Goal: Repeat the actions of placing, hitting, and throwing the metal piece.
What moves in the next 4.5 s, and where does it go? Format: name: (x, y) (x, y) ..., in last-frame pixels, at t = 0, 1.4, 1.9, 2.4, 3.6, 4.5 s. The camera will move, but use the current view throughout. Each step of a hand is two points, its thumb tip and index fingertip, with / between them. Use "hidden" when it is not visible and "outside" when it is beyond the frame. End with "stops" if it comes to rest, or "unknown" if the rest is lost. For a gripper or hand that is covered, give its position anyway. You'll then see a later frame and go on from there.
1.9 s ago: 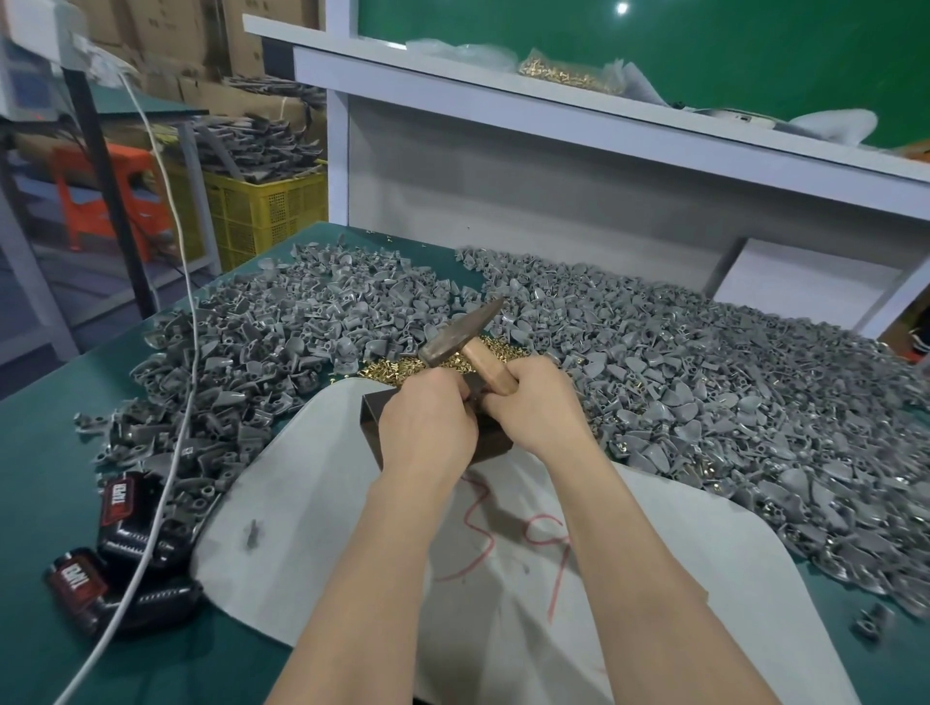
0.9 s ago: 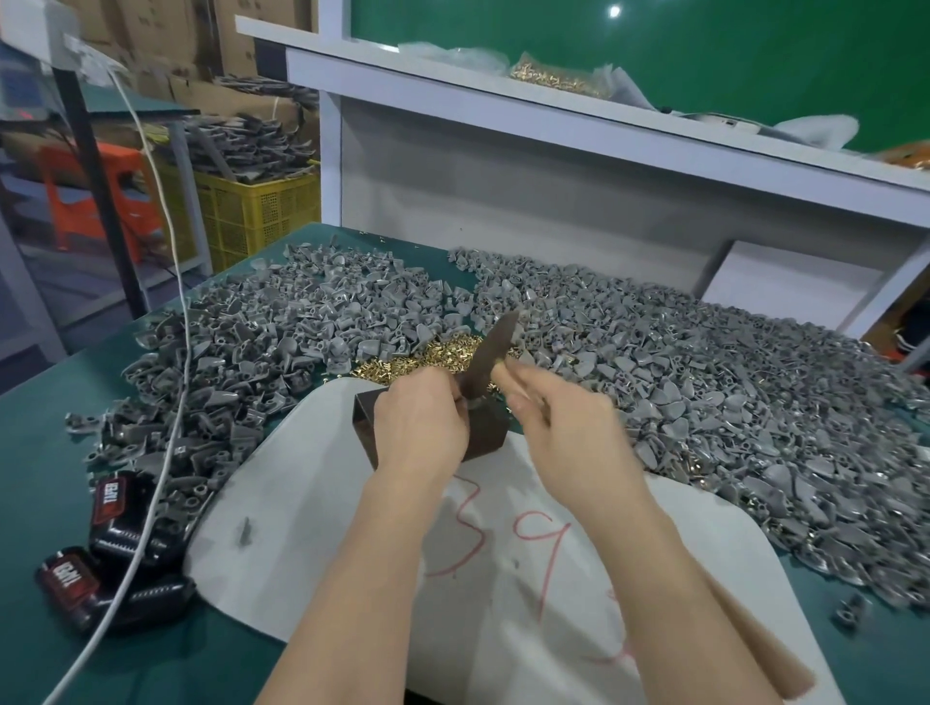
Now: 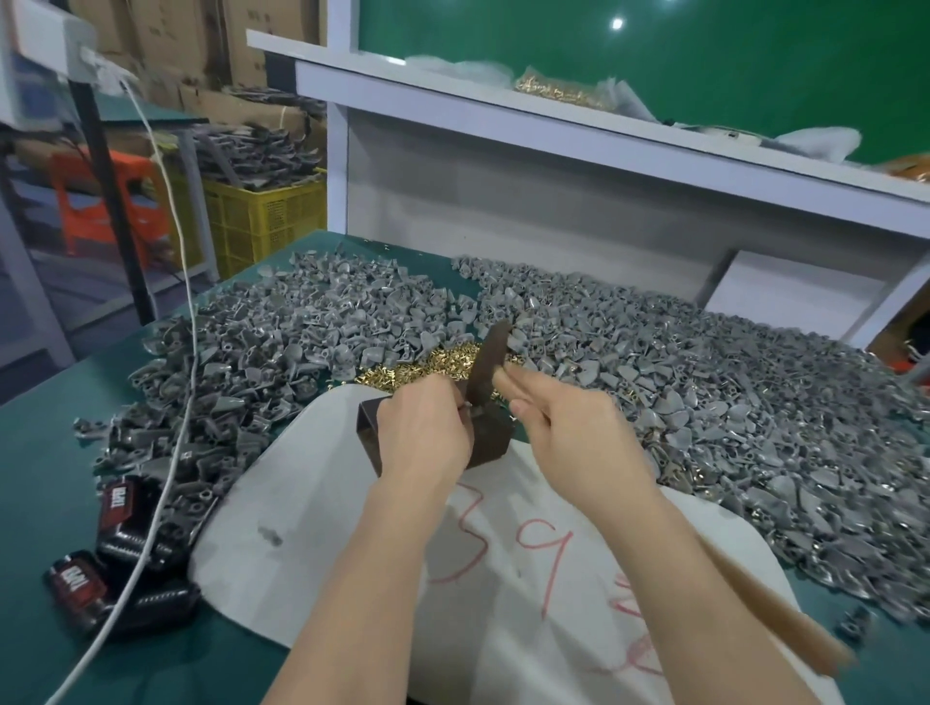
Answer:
wooden-handled hammer: (501, 376) (526, 419) stops
small gray metal piece: hidden hidden (404, 305) (505, 379) (460, 401) (467, 404)
left hand: (459, 397)/(460, 404) (359, 324)/(338, 287) (385, 321)/(370, 290) (493, 375)/(504, 371) (438, 390)/(447, 385) (443, 392)/(452, 387)

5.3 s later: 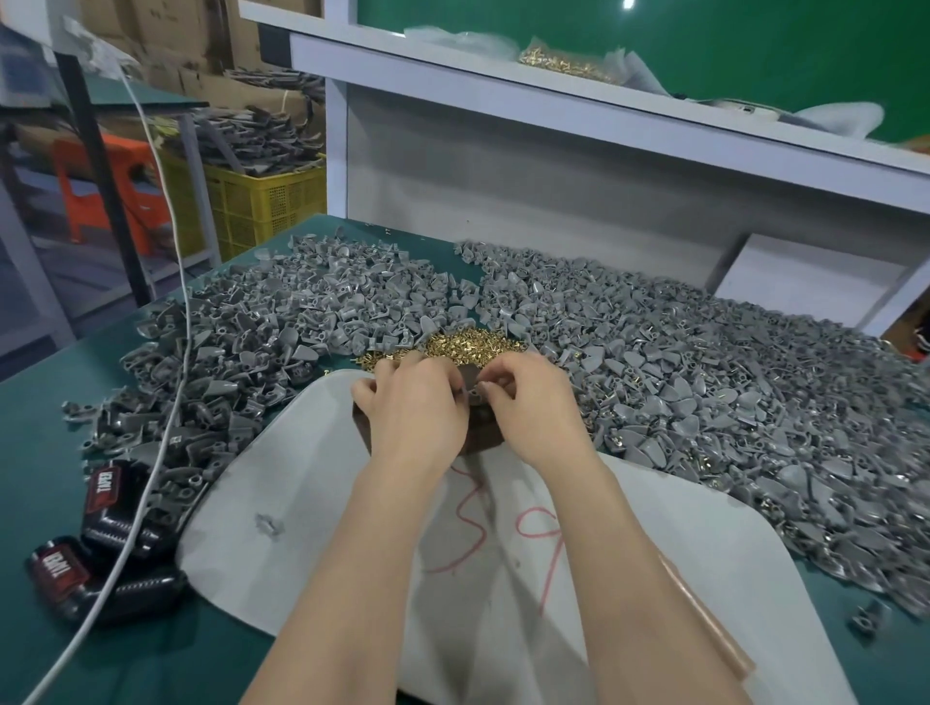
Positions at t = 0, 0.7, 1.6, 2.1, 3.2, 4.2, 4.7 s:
right hand: (485, 379)/(476, 379) (473, 382)/(466, 384) (478, 378)/(472, 381) (476, 382)/(469, 385) (477, 383)/(475, 388) (531, 407)/(529, 407) (514, 435)/(516, 421)

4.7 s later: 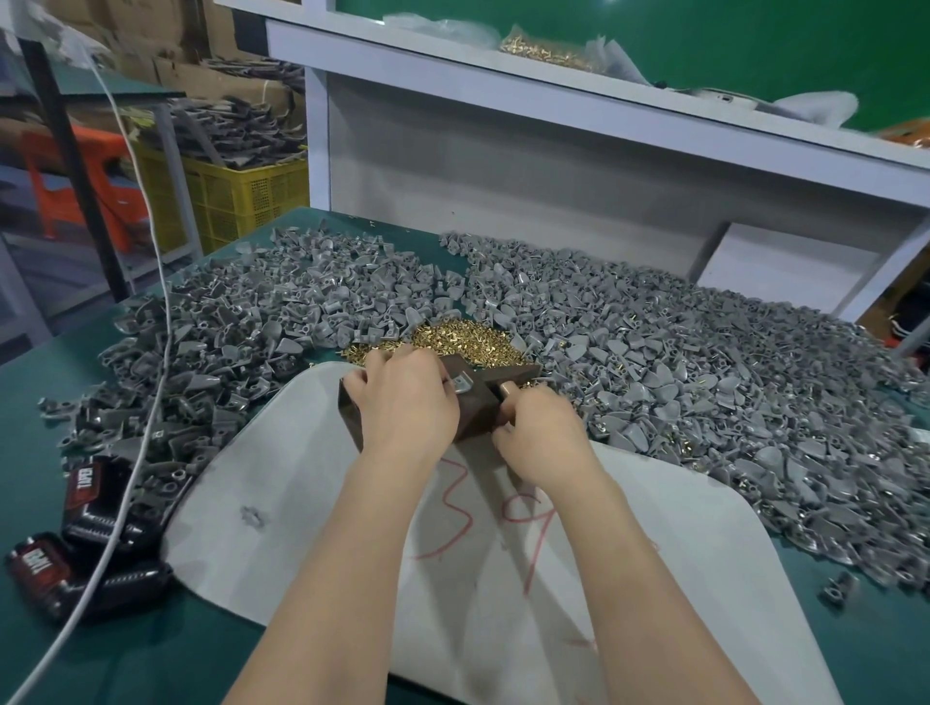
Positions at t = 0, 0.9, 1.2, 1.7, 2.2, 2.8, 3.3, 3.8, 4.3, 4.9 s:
wooden-handled hammer: (510, 388) (510, 388) (510, 388) (510, 388) (513, 394) (517, 400) (539, 325) (493, 354) (537, 309) (545, 338)
right hand: (500, 424)/(502, 410) (501, 387)/(503, 377) (483, 378)/(483, 370) (463, 372)/(463, 375) (464, 368)/(466, 370) (518, 420)/(544, 436) (553, 342)/(551, 315) (514, 373)/(500, 331) (538, 345)/(532, 299) (540, 350)/(539, 343)

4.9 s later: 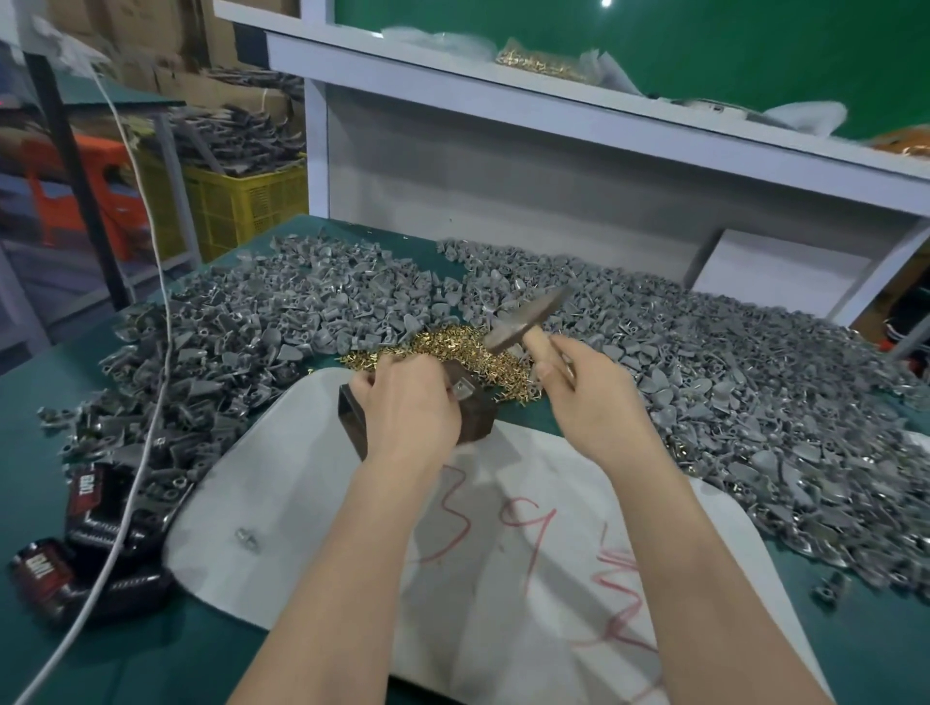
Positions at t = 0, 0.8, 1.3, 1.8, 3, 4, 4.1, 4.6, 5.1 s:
wooden-handled hammer: (539, 345) (491, 379) stops
small gray metal piece: hidden hidden hidden (371, 312) (385, 323) (455, 389) stops
left hand: (431, 382)/(442, 387) (422, 318)/(416, 298) (298, 274)/(287, 241) (347, 300)/(337, 268) (379, 326)/(376, 304) (440, 375)/(451, 372) (444, 376)/(449, 369) (430, 376)/(442, 382) (422, 376)/(435, 380)
right hand: (537, 355)/(536, 349) (555, 312)/(609, 292) unknown

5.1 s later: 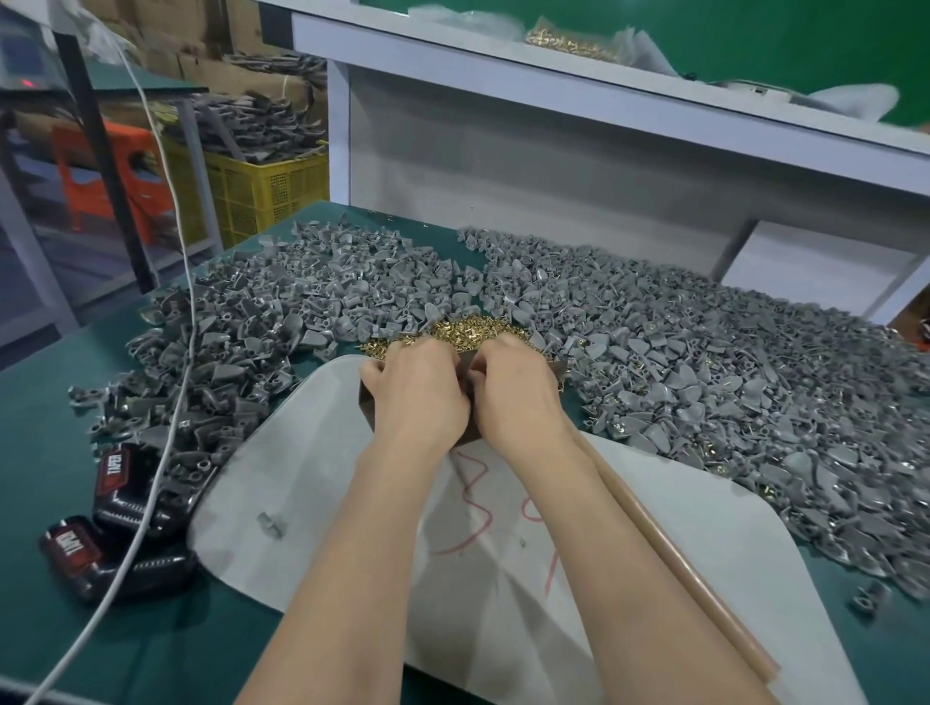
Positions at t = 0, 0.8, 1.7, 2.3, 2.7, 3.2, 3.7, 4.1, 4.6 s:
wooden-handled hammer: (639, 516) (547, 398) (519, 349) (517, 346) (544, 400) (545, 412) stops
small gray metal piece: (472, 381) (476, 381) (475, 381) (473, 382) (476, 380) (603, 292) hidden hidden hidden
small gray metal piece: hidden hidden hidden hidden hidden hidden hidden (446, 294) (478, 327)
left hand: (444, 366)/(458, 370) (447, 370)/(464, 377) (449, 370)/(461, 373) (451, 370)/(460, 371) (454, 367)/(462, 369) (446, 312)/(437, 289) (335, 318)/(326, 292) (385, 311)/(375, 281) (463, 322)/(470, 322)
right hand: (484, 360)/(476, 363) (543, 415)/(562, 418) (533, 360)/(524, 320) (528, 359)/(515, 324) (542, 392)/(542, 412) (573, 290)/(596, 270) (370, 348)/(360, 340) (441, 290)/(437, 273) (496, 327)/(485, 284)

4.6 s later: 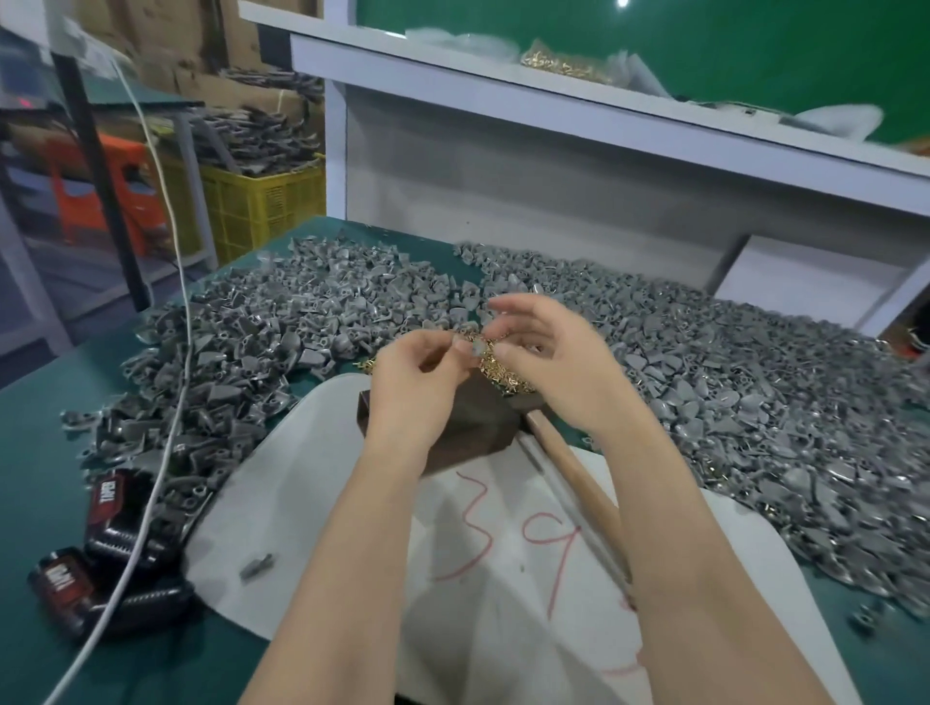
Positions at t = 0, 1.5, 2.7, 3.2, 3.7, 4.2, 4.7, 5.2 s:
small gray metal piece: (478, 347) (471, 398) (486, 403) (489, 401) (484, 399) (479, 397) hidden hidden
left hand: (463, 342)/(470, 342) (449, 384)/(455, 381) (467, 387)/(473, 389) (468, 387)/(473, 387) (463, 387)/(469, 386) (462, 384)/(466, 382) (455, 388)/(463, 388) (446, 392)/(462, 390)
right hand: (496, 348)/(485, 305) (505, 387)/(495, 394) (519, 370)/(509, 364) (499, 381)/(489, 375) (483, 393)/(478, 388) (486, 383)/(480, 384) (492, 386)/(485, 375) (491, 384)/(480, 375)

